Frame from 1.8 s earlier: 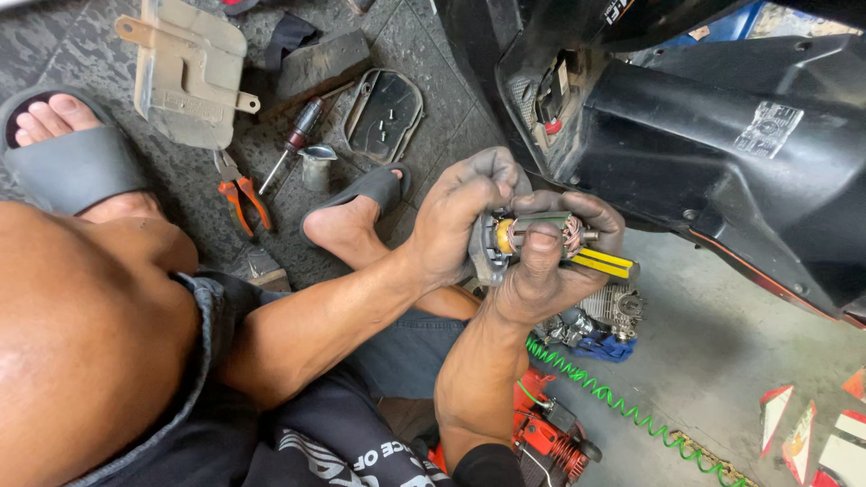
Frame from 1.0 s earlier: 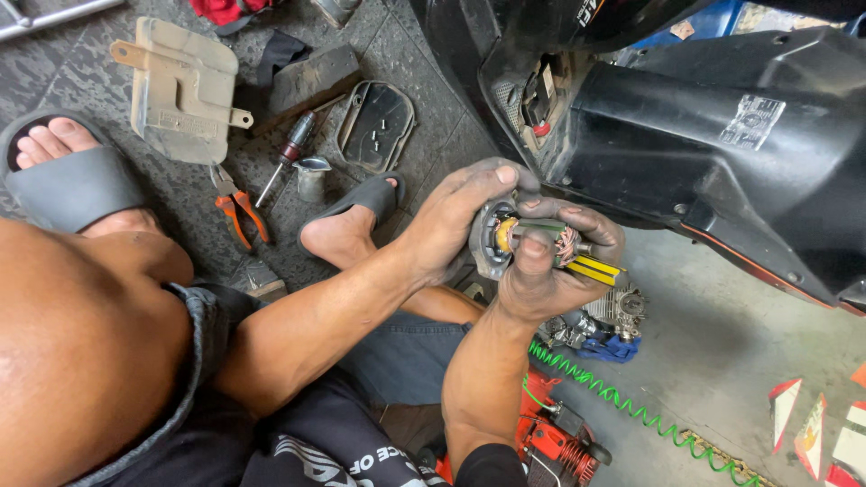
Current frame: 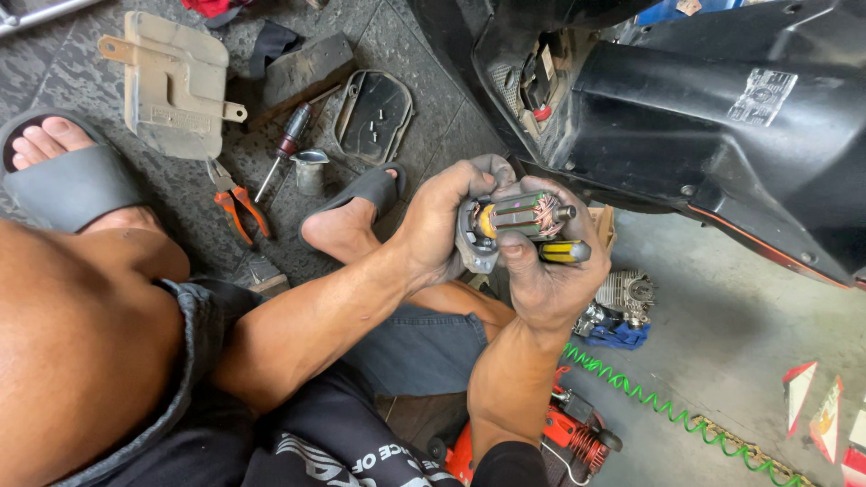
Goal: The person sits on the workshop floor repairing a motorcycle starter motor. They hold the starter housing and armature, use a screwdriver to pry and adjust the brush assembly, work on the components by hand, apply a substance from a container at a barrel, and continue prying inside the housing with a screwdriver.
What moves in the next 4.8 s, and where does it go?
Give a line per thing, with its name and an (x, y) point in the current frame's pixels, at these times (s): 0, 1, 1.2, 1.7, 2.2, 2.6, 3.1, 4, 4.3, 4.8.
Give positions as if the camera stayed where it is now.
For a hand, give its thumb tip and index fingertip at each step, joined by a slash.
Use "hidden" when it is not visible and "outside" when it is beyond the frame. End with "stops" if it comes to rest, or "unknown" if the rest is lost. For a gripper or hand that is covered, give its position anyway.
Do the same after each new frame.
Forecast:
starter motor armature with copper windings: (524, 215) (519, 201) (520, 202) (530, 196) (543, 204) (548, 208) (554, 216) (560, 231) (545, 230) (541, 236)
grey metal starter housing with brushes: (475, 233) (484, 235) (485, 234) (491, 224) (501, 239) (503, 242) (509, 248) (507, 257) (496, 241) (497, 222)
yellow and black screwdriver: (555, 252) (592, 225) (589, 222) (748, 273) (706, 340) (709, 340) (695, 362) (673, 373) (721, 347) (595, 268)
left hand: (488, 175)/(506, 183) (489, 172)/(538, 196) (492, 169)/(541, 196) (495, 154)/(533, 179) (518, 167)/(545, 181) (525, 172)/(539, 189) (533, 181)/(555, 197) (540, 192)/(550, 211) (521, 174)/(542, 196) (500, 172)/(530, 162)
right hand: (506, 235)/(538, 183) (541, 220)/(564, 160) (541, 224)/(557, 152) (823, 317)/(791, 235) (803, 422)/(802, 365) (787, 419)/(805, 352) (758, 441)/(740, 402) (687, 450)/(671, 406) (705, 385)/(711, 327) (519, 262)/(573, 215)

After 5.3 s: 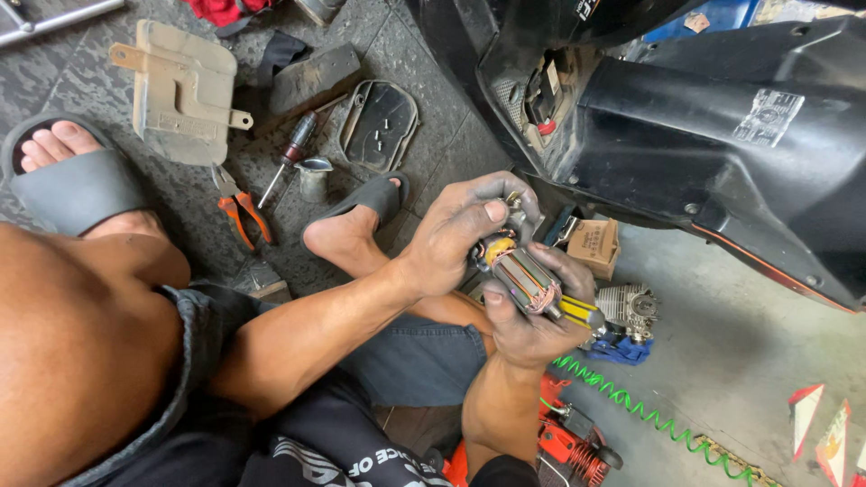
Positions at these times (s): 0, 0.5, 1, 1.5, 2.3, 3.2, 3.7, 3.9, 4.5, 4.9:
starter motor armature with copper windings: (521, 276) (532, 292) (601, 345) (601, 316) (585, 287) (590, 297) (588, 286) (584, 281) (568, 275) (564, 289)
grey metal starter housing with brushes: (495, 238) (494, 236) (489, 244) (502, 237) (510, 239) (515, 246) (514, 241) (511, 229) (379, 182) (324, 156)
yellow and black screwdriver: (571, 310) (582, 332) (664, 374) (594, 317) (580, 300) (607, 290) (605, 282) (600, 276) (570, 279) (568, 291)
left hand: (496, 209)/(527, 215) (493, 215)/(521, 218) (479, 188)/(534, 222) (489, 177)/(542, 208) (497, 178)/(546, 211) (504, 196)/(545, 214) (505, 190)/(546, 211) (498, 179)/(535, 192) (372, 149)/(376, 158) (313, 125)/(304, 123)
right hand: (486, 287)/(542, 253) (529, 320)/(575, 287) (628, 385)/(625, 321) (643, 349)/(608, 291) (633, 312)/(595, 264) (604, 328)/(614, 277) (607, 316)/(609, 264) (602, 310)/(605, 261) (590, 302)/(591, 260) (582, 309)/(578, 276)

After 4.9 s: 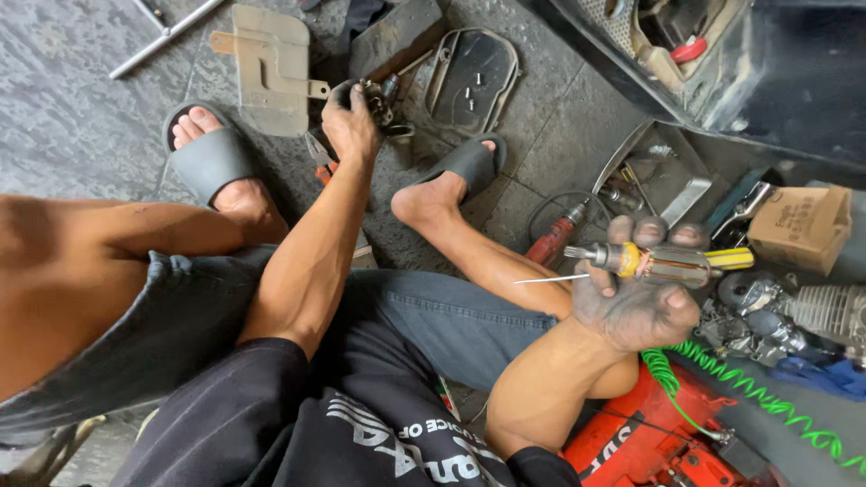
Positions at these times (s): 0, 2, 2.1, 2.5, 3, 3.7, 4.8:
starter motor armature with copper windings: (649, 264) (258, 344) (332, 416) (469, 383) (460, 205) (505, 233) (493, 233)
left hand: (355, 69)/(351, 69) (277, 451)/(275, 269) outside/(323, 310) (414, 456)/(511, 215) (405, 294)/(477, 69) (471, 261)/(437, 219) (421, 302)/(489, 178)

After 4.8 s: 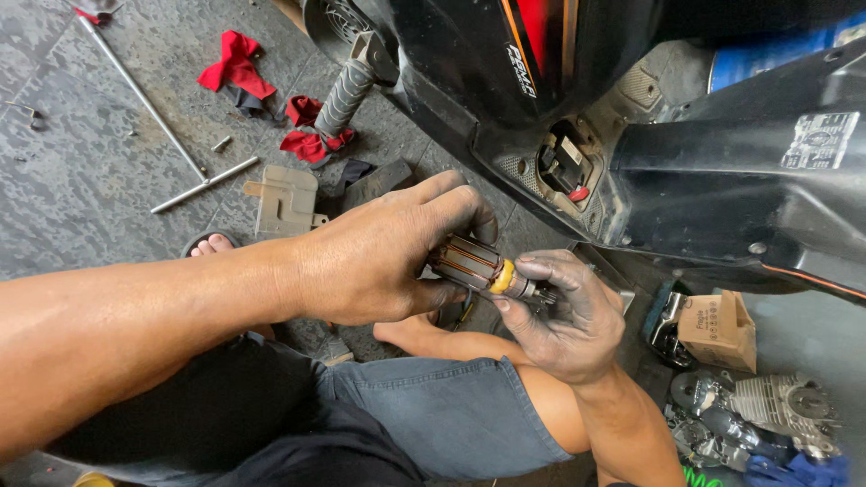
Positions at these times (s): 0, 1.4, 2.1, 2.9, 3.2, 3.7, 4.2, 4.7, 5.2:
starter motor armature with copper windings: (480, 269) (479, 278) (474, 281) (477, 289) (474, 293) (477, 296) stops
left hand: (449, 302)/(479, 236) (436, 298)/(469, 234) (427, 301)/(456, 252) (436, 310)/(463, 255) (438, 306)/(463, 253) (446, 319)/(453, 265) (456, 341)/(445, 289) (461, 347)/(450, 294) (449, 337)/(470, 265)
right hand: (499, 297)/(530, 263) (498, 311)/(526, 283) (495, 309)/(523, 293) (499, 310)/(523, 304) (494, 317)/(517, 310) (498, 324)/(526, 305) (502, 324)/(533, 299) (502, 326)/(530, 300) (498, 324)/(524, 321)

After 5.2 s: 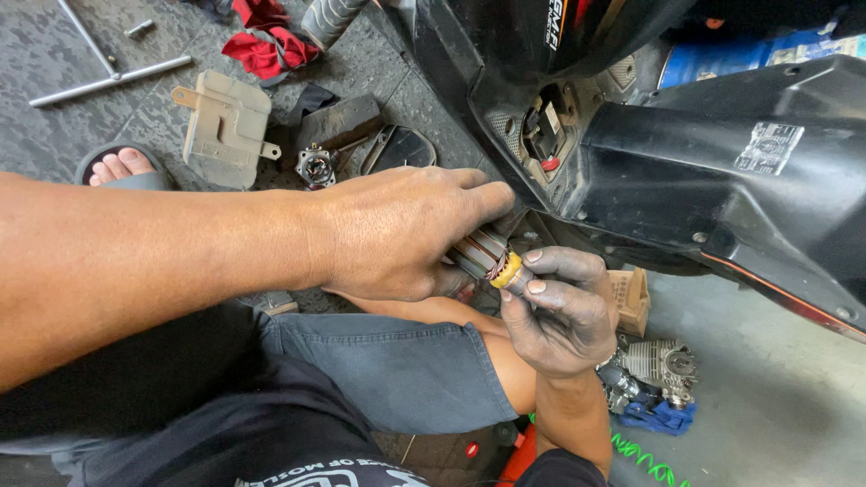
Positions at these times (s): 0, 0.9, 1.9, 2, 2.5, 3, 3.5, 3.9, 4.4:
starter motor armature with copper windings: (490, 260) (488, 263) (484, 253) (477, 240) (511, 244) (523, 266) (477, 291) (477, 249) (468, 228)
yellow and black screwdriver: hidden hidden hidden hidden hidden (825, 328) (705, 330) (646, 342) (622, 279)
left hand: (458, 295)/(490, 221) (458, 294)/(491, 214) (457, 288)/(476, 225) (468, 277)/(485, 215) (503, 283)/(493, 237) (506, 307)/(503, 246) (488, 233)/(497, 250) (459, 194)/(504, 228) (446, 180)/(484, 199)
right hand: (503, 286)/(539, 286) (499, 282)/(522, 293) (589, 275)/(600, 261) (555, 267)/(552, 259) (455, 289)/(457, 284) (714, 329)/(729, 310) (588, 312)/(609, 294) (535, 301)/(573, 297) (518, 256)/(551, 256)

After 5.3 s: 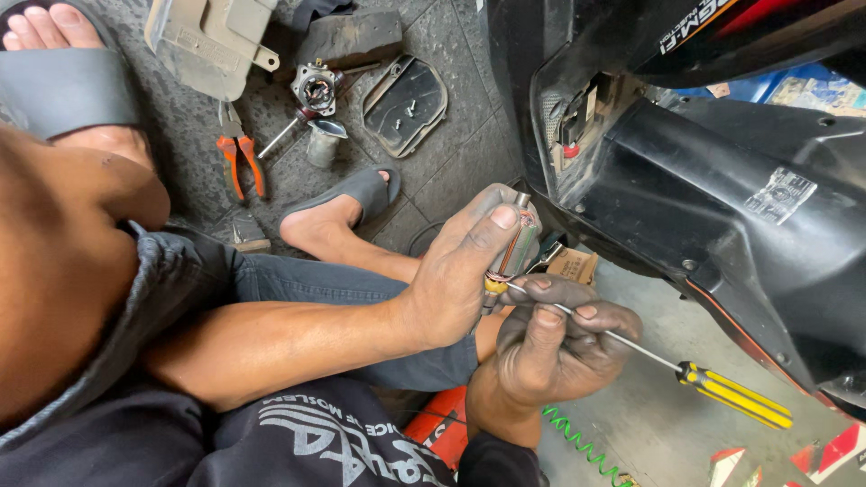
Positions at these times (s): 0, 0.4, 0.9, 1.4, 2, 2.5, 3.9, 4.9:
starter motor armature with copper windings: (509, 254) (511, 255) (508, 246) (515, 245) (523, 243) (526, 237) (506, 243) outside
yellow and black screwdriver: (659, 360) (652, 355) (654, 348) (651, 323) (658, 322) (660, 329) hidden (716, 378)
left hand: (502, 210)/(524, 235) (511, 213)/(529, 230) (497, 196)/(531, 228) (495, 213)/(536, 227) (509, 213)/(550, 219) (528, 211)/(553, 183) (522, 273)/(503, 266) outside
right hand: (552, 302)/(582, 310) (552, 303)/(584, 311) (554, 297)/(586, 304) (562, 288)/(599, 287) (575, 284)/(611, 287) (576, 288)/(615, 285) (507, 292)/(490, 282) unknown

